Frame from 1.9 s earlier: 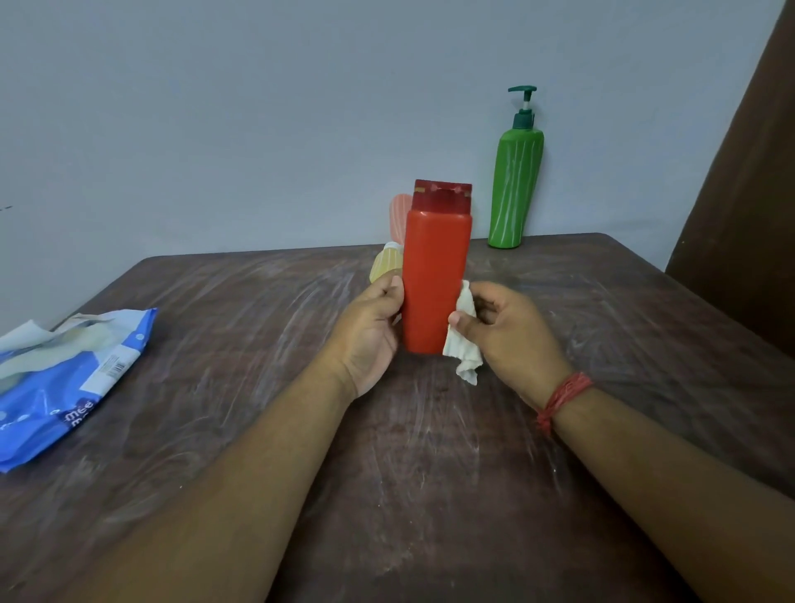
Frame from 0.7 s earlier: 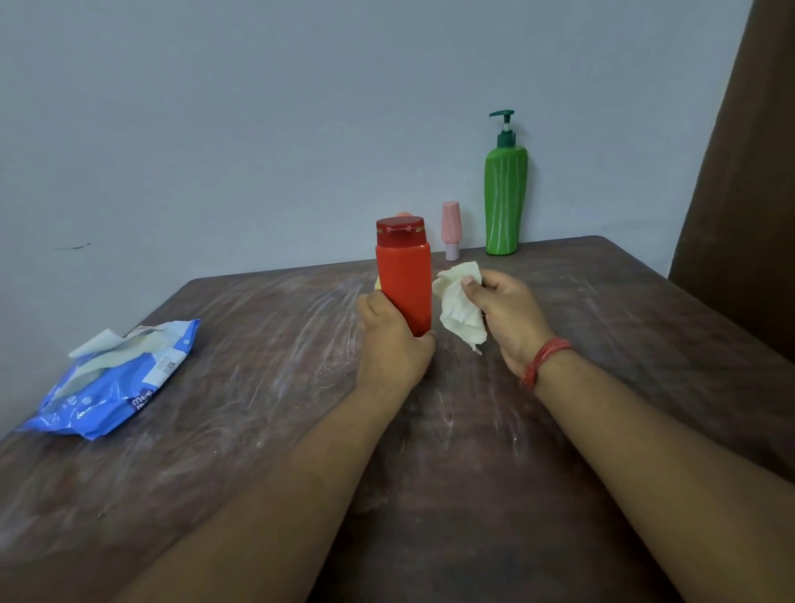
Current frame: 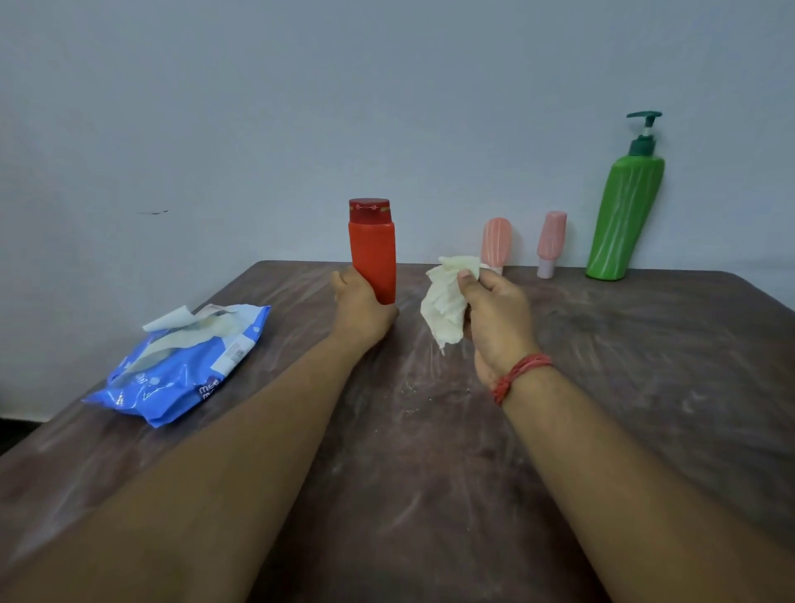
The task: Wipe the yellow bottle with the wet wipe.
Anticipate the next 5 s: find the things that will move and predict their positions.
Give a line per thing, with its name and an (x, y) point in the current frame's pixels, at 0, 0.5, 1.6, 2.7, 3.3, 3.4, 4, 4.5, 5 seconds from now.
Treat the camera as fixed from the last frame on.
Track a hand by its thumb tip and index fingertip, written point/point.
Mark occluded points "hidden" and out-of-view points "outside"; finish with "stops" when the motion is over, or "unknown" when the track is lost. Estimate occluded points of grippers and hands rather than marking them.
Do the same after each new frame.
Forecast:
red bottle: (373, 255) (404, 230) stops
small yellow bottle with white cap: hidden hidden hidden (474, 258) (479, 317) (484, 320) (507, 331) (493, 323) (518, 339)
white wet wipe: (447, 300) (465, 290) (482, 292) (548, 276) (547, 319) (542, 327) (534, 336) (504, 324) (529, 313)
left hand: (392, 307)/(363, 277) (420, 275)/(392, 249) (415, 263)/(387, 241) (471, 285)/(450, 261) (501, 345)/(465, 311) (505, 349)/(471, 310) (522, 375)/(504, 329) (515, 361)/(494, 322) (524, 373)/(513, 329)
right hand: (460, 273)/(444, 273) (481, 267)/(474, 258) (496, 269)/(489, 261) (564, 260)/(563, 251) (572, 304)/(552, 284) (572, 329)/(552, 291) (536, 329)/(534, 310) (517, 350)/(500, 333) (540, 329)/(532, 304)

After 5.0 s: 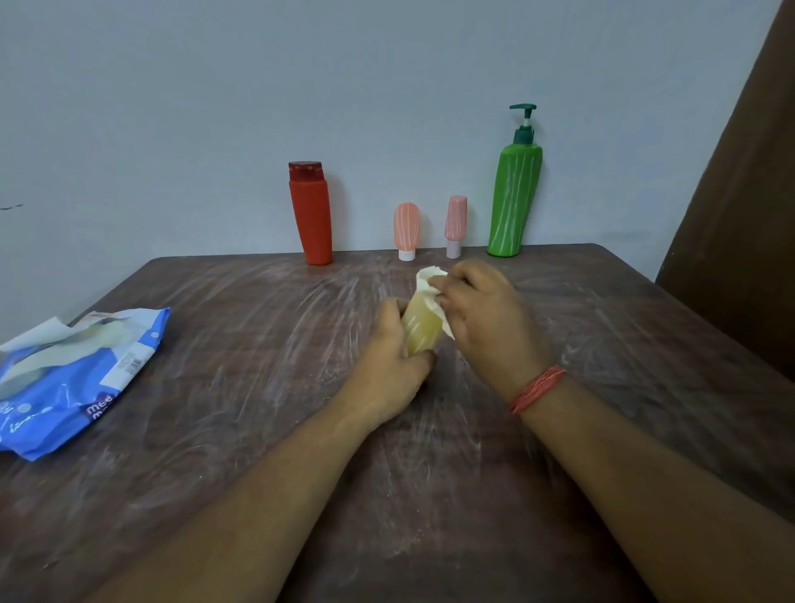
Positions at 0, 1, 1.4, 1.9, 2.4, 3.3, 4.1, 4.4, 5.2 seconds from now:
small yellow bottle with white cap: (422, 318) (415, 314) (412, 304) (437, 317) (432, 324) (437, 329) (410, 303) (412, 303) (393, 315)
white wet wipe: (434, 293) (417, 305) (417, 319) (470, 283) (458, 286) (460, 290) (436, 292) (428, 304) (407, 325)
left hand: (433, 348)/(420, 309) (431, 346)/(417, 309) (429, 345)/(413, 304) (441, 355)/(433, 311) (438, 360)/(430, 313) (444, 367)/(437, 317) (428, 337)/(416, 306) (431, 339)/(421, 308) (376, 291)/(410, 294)
right hand: (444, 307)/(436, 284) (437, 328)/(420, 312) (434, 327)/(418, 319) (486, 285)/(468, 270) (452, 295)/(449, 285) (455, 296)/(443, 289) (441, 312)/(434, 301) (444, 316)/(426, 290) (413, 326)/(409, 321)

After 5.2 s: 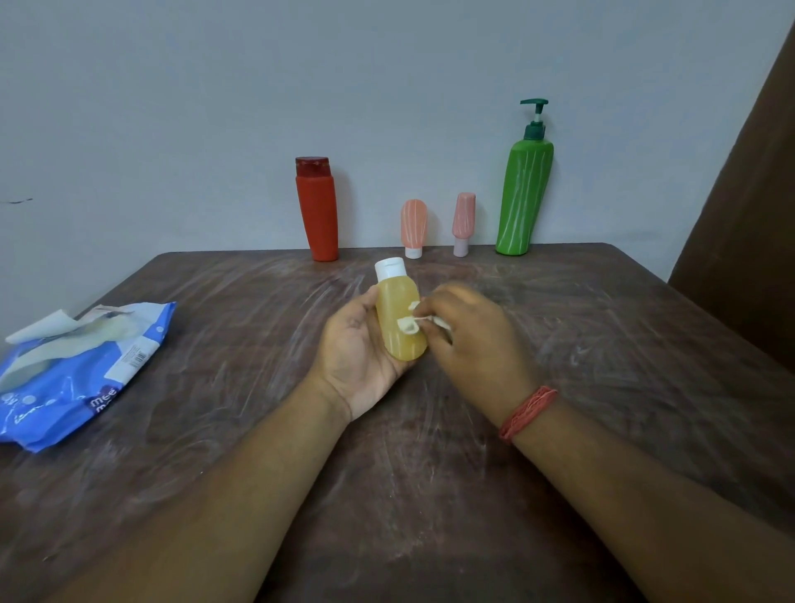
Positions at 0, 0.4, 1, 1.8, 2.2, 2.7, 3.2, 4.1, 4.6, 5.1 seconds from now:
small yellow bottle with white cap: (399, 312) (390, 317) (418, 333) (397, 320) (416, 330) (407, 336) (414, 335) (377, 309) (382, 314) (371, 314)
white wet wipe: (414, 323) (408, 335) (429, 321) (413, 340) (432, 314) (410, 325) (437, 327) (401, 337) (405, 329) (395, 349)
left hand: (382, 287)/(417, 291) (377, 293)/(411, 294) (417, 309)/(412, 301) (399, 303)/(404, 296) (420, 305)/(423, 299) (406, 297)/(405, 296) (416, 299)/(408, 302) (355, 278)/(374, 278) (351, 280)/(384, 276) (342, 282)/(383, 283)
right hand: (420, 324)/(416, 318) (415, 339)/(411, 335) (425, 319)/(424, 317) (412, 344)/(410, 339) (422, 319)/(426, 315) (406, 328)/(414, 327) (417, 322)/(422, 323) (405, 342)/(405, 341) (409, 340)/(409, 338) (397, 352)/(399, 351)

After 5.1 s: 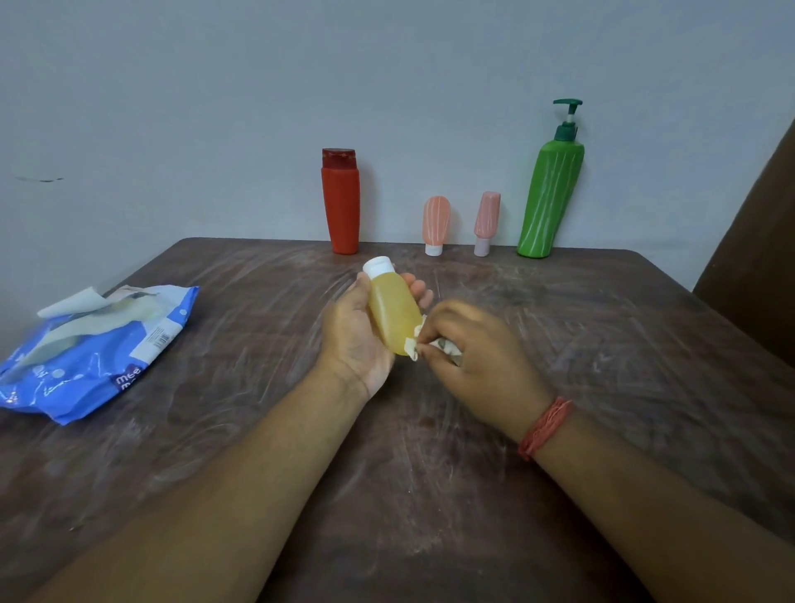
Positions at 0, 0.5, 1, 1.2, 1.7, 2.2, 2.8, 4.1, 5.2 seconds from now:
small yellow bottle with white cap: (394, 308) (399, 308) (407, 316) (441, 335) (422, 326) (449, 346) (424, 322) (412, 307) (420, 339)
white wet wipe: (417, 344) (411, 354) (434, 331) (463, 310) (434, 325) (443, 315) (437, 321) (454, 368) (430, 320)
left hand: (367, 274)/(407, 278) (375, 277)/(411, 281) (382, 279)/(420, 284) (416, 300)/(446, 297) (401, 293)/(423, 290) (438, 311)/(455, 305) (406, 288)/(426, 284) (390, 256)/(405, 270) (402, 278)/(445, 306)
right hand: (419, 347)/(422, 347) (418, 360)/(420, 358) (437, 332)/(437, 331) (462, 300)/(463, 301) (438, 333)/(439, 331) (448, 315)/(447, 313) (442, 331)/(441, 328) (429, 331)/(433, 326) (437, 330)/(421, 310)

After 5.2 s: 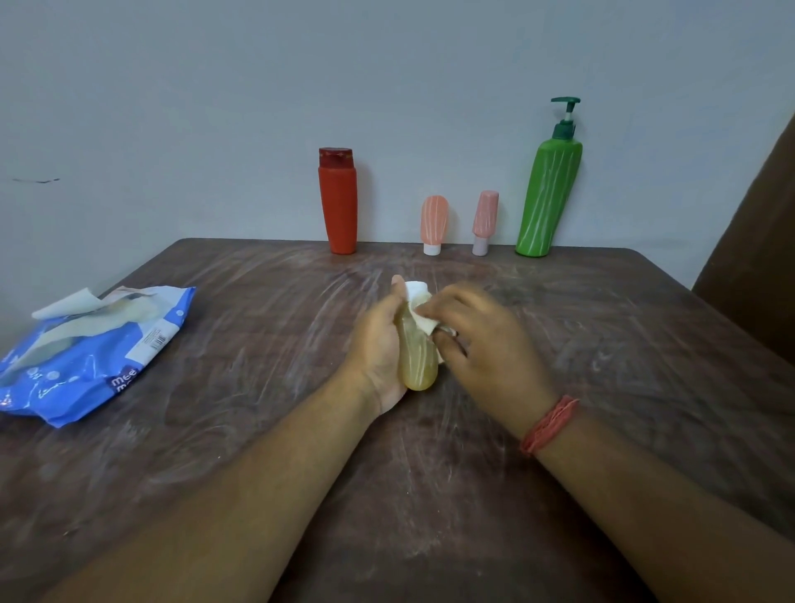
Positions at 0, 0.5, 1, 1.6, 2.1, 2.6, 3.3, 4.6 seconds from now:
small yellow bottle with white cap: (417, 338) (401, 326) (406, 332) (405, 333) (422, 342) (412, 329) (432, 345) (411, 335)
white wet wipe: (427, 320) (415, 319) (418, 319) (423, 334) (437, 316) (427, 327) (440, 312) (420, 358)
left hand: (400, 278)/(443, 306) (378, 265)/(424, 290) (387, 269)/(433, 295) (383, 274)/(427, 300) (407, 279)/(447, 307) (387, 270)/(431, 299) (426, 286)/(441, 298) (406, 284)/(394, 298)
right hand: (434, 329)/(419, 309) (423, 336)/(413, 321) (429, 326)/(423, 314) (436, 333)/(415, 314) (456, 314)/(434, 299) (441, 325)/(425, 315) (453, 312)/(440, 302) (430, 371)/(422, 368)

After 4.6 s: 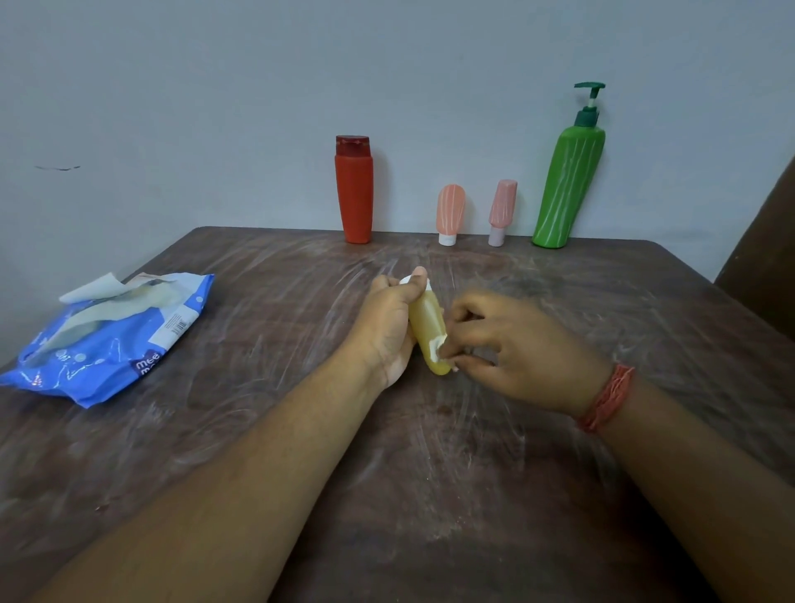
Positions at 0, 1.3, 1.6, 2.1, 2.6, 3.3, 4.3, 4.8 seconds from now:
small yellow bottle with white cap: (429, 324) (426, 323) (426, 322) (431, 324) (428, 323) (448, 340) (445, 337) (445, 344)
white wet wipe: (439, 347) (431, 355) (432, 360) (452, 352) (439, 360) (457, 301) (456, 301) (450, 301)
left hand: (425, 273)/(412, 287) (405, 279)/(422, 286) (406, 279)/(424, 287) (403, 278)/(418, 287) (407, 277)/(421, 287) (434, 284)/(461, 285) (431, 280)/(458, 282) (447, 289)/(456, 293)
right hand: (449, 360)/(441, 357) (448, 363)/(440, 361) (449, 367)/(443, 366) (466, 359)/(458, 359) (454, 367)/(445, 366) (466, 312)/(461, 306) (461, 304)/(457, 298) (452, 311)/(444, 302)

